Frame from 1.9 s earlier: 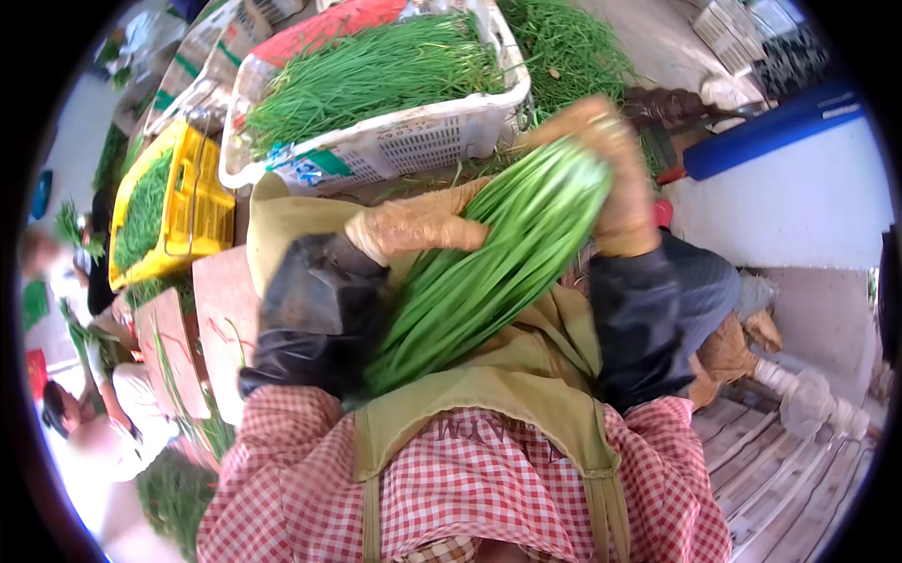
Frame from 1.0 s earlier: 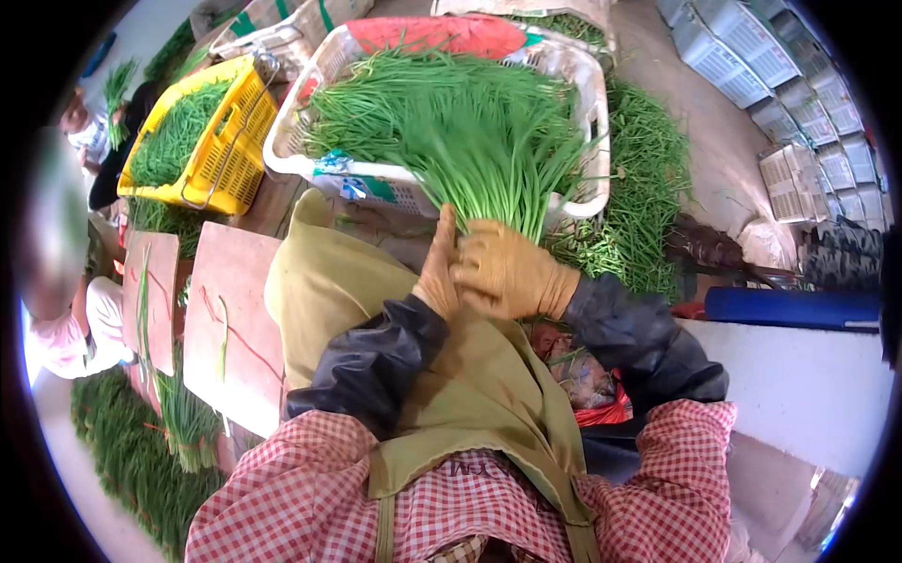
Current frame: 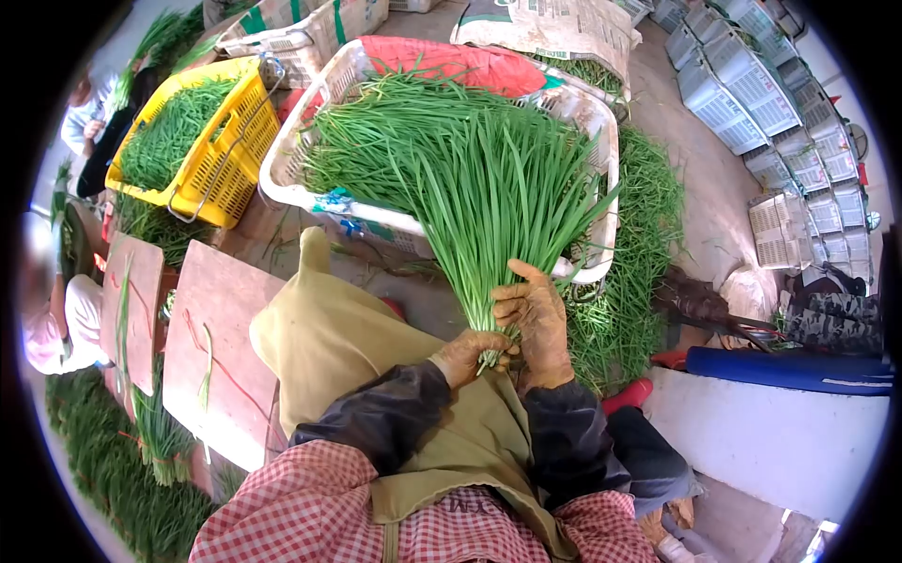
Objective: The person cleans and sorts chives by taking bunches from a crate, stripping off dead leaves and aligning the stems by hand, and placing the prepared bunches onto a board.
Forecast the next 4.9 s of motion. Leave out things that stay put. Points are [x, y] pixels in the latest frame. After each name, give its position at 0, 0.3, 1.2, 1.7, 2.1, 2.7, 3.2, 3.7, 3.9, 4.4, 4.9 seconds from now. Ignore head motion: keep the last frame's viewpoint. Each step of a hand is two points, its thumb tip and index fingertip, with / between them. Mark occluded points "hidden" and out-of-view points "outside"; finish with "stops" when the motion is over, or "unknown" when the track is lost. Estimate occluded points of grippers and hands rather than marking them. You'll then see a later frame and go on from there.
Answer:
large bunch of green chives: [493, 225] [494, 233] [496, 234] [494, 237] [490, 240] [489, 236] [489, 240] [482, 240] [479, 244] [489, 247] [485, 249]
left hand: [505, 342]/[513, 342] [502, 338]/[512, 343] [503, 337]/[517, 342] [501, 334]/[509, 338] [500, 334]/[509, 336] [500, 335]/[514, 336] [502, 335]/[516, 335] [502, 335]/[520, 334] [502, 335]/[519, 335] [494, 324]/[518, 327] [494, 326]/[517, 329]
right hand: [539, 278]/[513, 268] [552, 252]/[536, 249] [571, 189]/[570, 190] [675, 288]/[665, 280] [502, 301]/[501, 276] [492, 270]/[484, 256] [526, 256]/[527, 245] [523, 191]/[527, 176] [528, 192]/[528, 185] [589, 254]/[592, 252] [591, 216]/[605, 215]

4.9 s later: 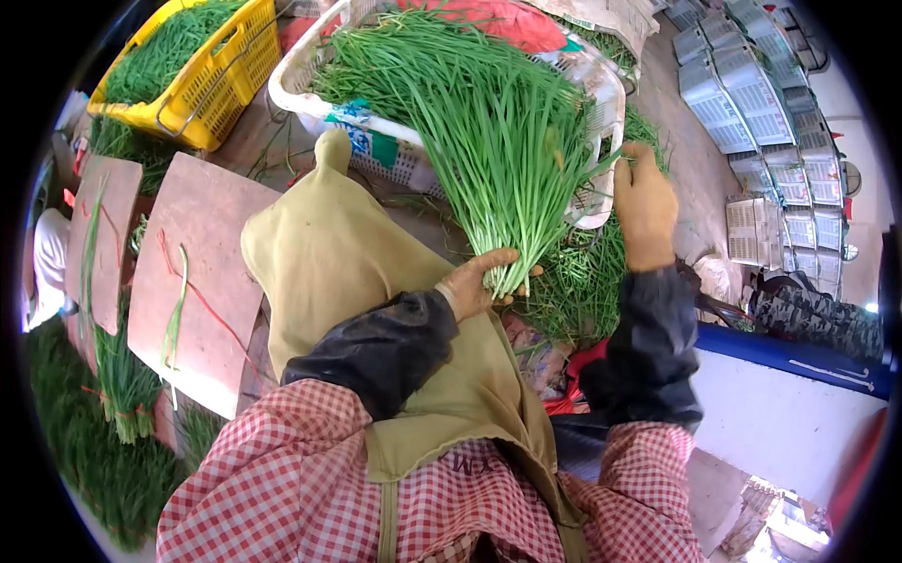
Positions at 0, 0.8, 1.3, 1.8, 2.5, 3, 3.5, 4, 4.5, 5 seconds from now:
left hand: [512, 251]/[530, 258] [510, 253]/[527, 248] [512, 256]/[529, 249] [512, 249]/[536, 247] [516, 248]/[535, 246] [512, 250]/[533, 253] [517, 254]/[528, 255] [507, 233]/[527, 240] [514, 237]/[536, 250] [515, 246]/[527, 254]
right hand: [618, 161]/[627, 164] [551, 245]/[555, 252] [537, 244]/[543, 262] [551, 249]/[552, 254] [554, 227]/[559, 225] [524, 218]/[540, 221] [530, 208]/[540, 213] [523, 239]/[527, 238] [680, 326]/[663, 311] [544, 240]/[546, 223]

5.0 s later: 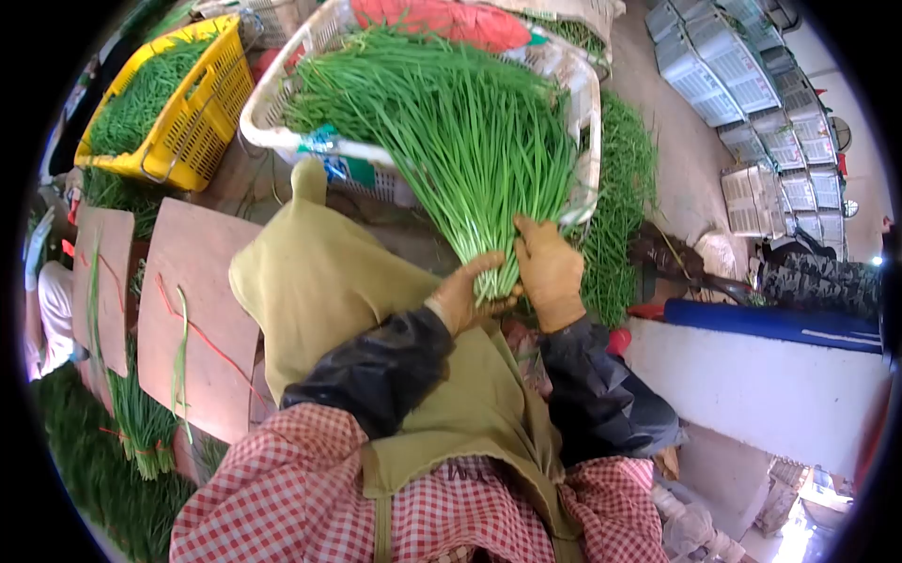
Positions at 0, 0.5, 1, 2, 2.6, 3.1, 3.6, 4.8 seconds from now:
large bunch of green chives: [486, 183] [496, 189] [492, 190] [374, 331] [364, 319] [365, 307] [379, 315] [382, 363]
left hand: [495, 252]/[511, 258] [501, 266]/[510, 268] [491, 272]/[500, 272] [213, 318]/[248, 274] [194, 343]/[212, 303] [201, 343]/[215, 305] [214, 341]/[240, 303] [247, 279]/[302, 252]
right hand: [525, 242]/[526, 224] [661, 171]/[658, 179] [519, 234]/[499, 239] [656, 251]/[649, 228] [613, 261]/[607, 258] [542, 273]/[524, 264] [525, 236]/[518, 242] [309, 246]/[291, 143]

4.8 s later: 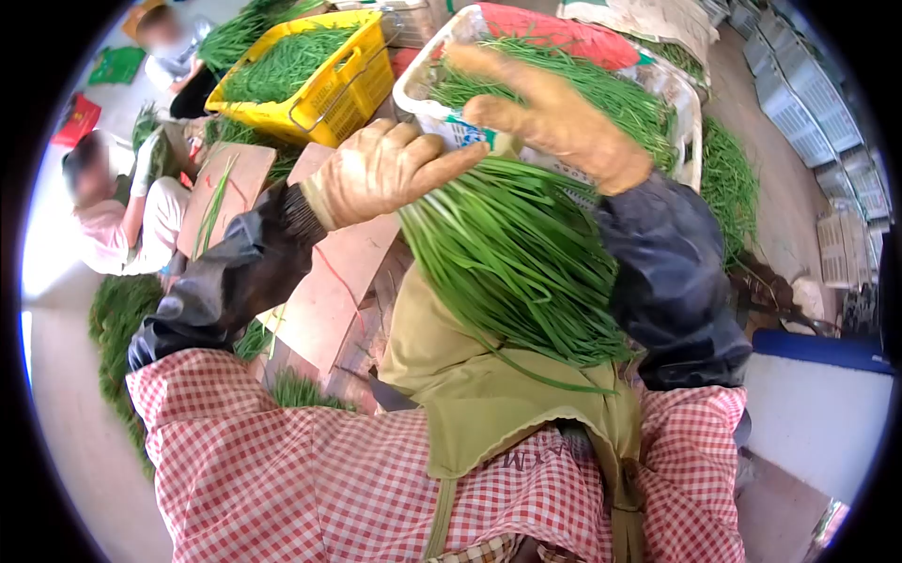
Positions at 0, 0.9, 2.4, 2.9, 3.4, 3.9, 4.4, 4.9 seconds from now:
large bunch of green chives: [507, 253] [432, 228] [301, 296] hidden hidden hidden [298, 257] [298, 257]
small bunch of green chives: hidden hidden hidden hidden [598, 484] [537, 498] [520, 514] [800, 321]
left hand: [413, 163]/[468, 145] [440, 286]/[414, 216] [317, 260]/[288, 202] [552, 117]/[564, 91] [579, 173]/[611, 155] [569, 164]/[592, 133] [586, 178]/[596, 145] [720, 374]/[786, 223]
right hand: [489, 115]/[478, 69] [441, 290]/[475, 198] [563, 259]/[553, 256] [679, 282]/[685, 274] [683, 483]/[686, 476] [558, 454]/[568, 466] [548, 491]/[550, 489] [825, 333]/[841, 305]

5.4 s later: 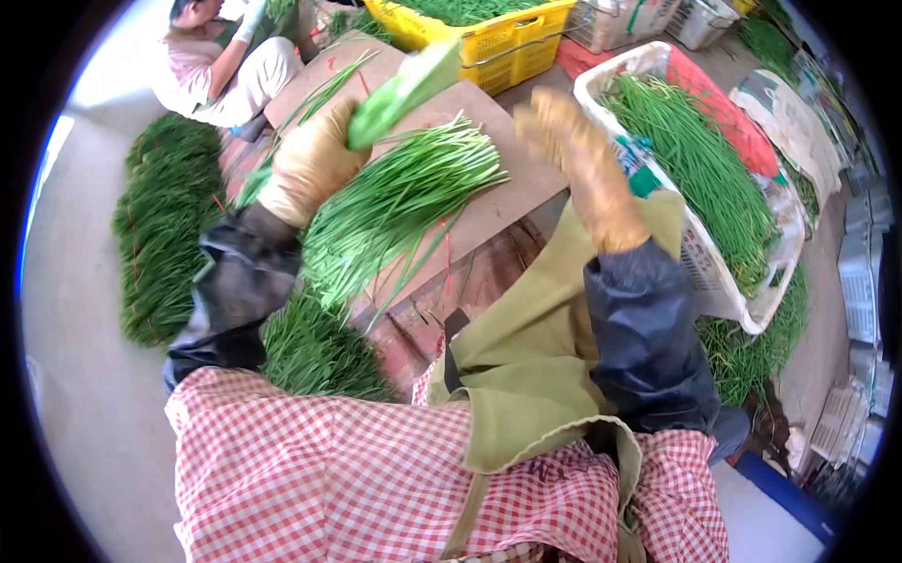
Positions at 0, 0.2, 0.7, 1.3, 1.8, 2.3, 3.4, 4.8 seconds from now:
small bunch of green chives: [369, 120] [353, 190] hidden hidden hidden hidden hidden hidden
loose bunch of green chives: hidden hidden hidden [675, 120] [652, 111] [694, 128] [839, 316] [754, 306]
left hand: [373, 143]/[364, 115] [388, 176]/[383, 153] [443, 177]/[414, 121] [637, 104]/[630, 105] [640, 109]/[620, 116] [663, 112]/[656, 92] [799, 202]/[769, 224] [740, 288]/[737, 295]
right hand: [552, 115]/[537, 105] [493, 208]/[492, 211] [549, 179]/[547, 172] [638, 99]/[663, 75] [641, 86]/[647, 86] [696, 97]/[699, 88] unknown

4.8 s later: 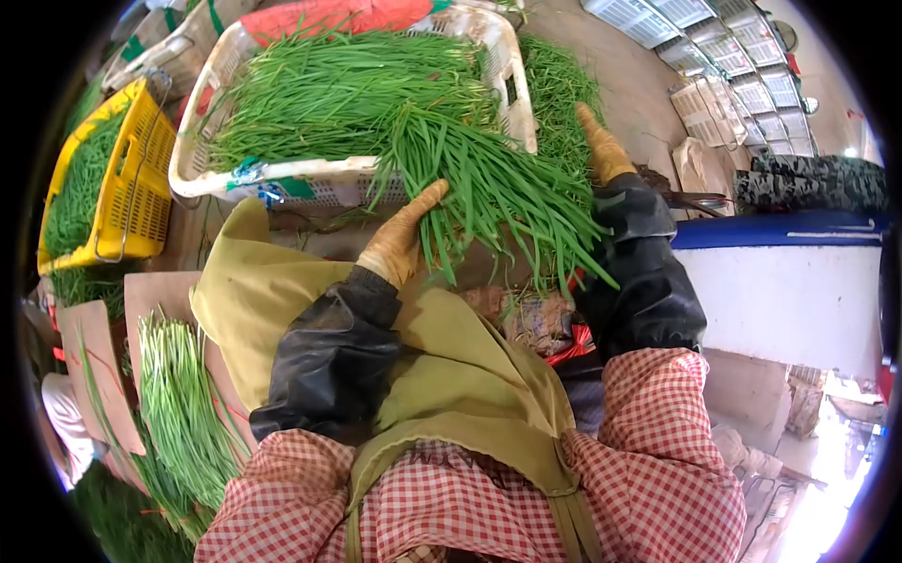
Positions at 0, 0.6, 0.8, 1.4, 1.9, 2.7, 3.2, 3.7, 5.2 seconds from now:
loose bunch of green chives: [479, 183] [445, 200] [437, 209] [439, 219] [450, 225] [444, 202] [590, 260] [632, 316] [372, 295]
left hand: [442, 188]/[454, 186] [457, 207]/[467, 207] [453, 252]/[460, 253] [461, 265]/[472, 267] [312, 216]/[327, 216] [431, 243]/[441, 234] [538, 278]/[523, 267] [451, 292]/[519, 207] [247, 366]/[276, 315]
right hand: [575, 104]/[578, 120] [450, 257]/[476, 227] [468, 305]/[473, 279] [487, 207]/[460, 211] [460, 259]/[452, 267] [473, 288]/[453, 295] [550, 222]/[481, 194] [609, 227]/[599, 215] [559, 223]/[531, 232]

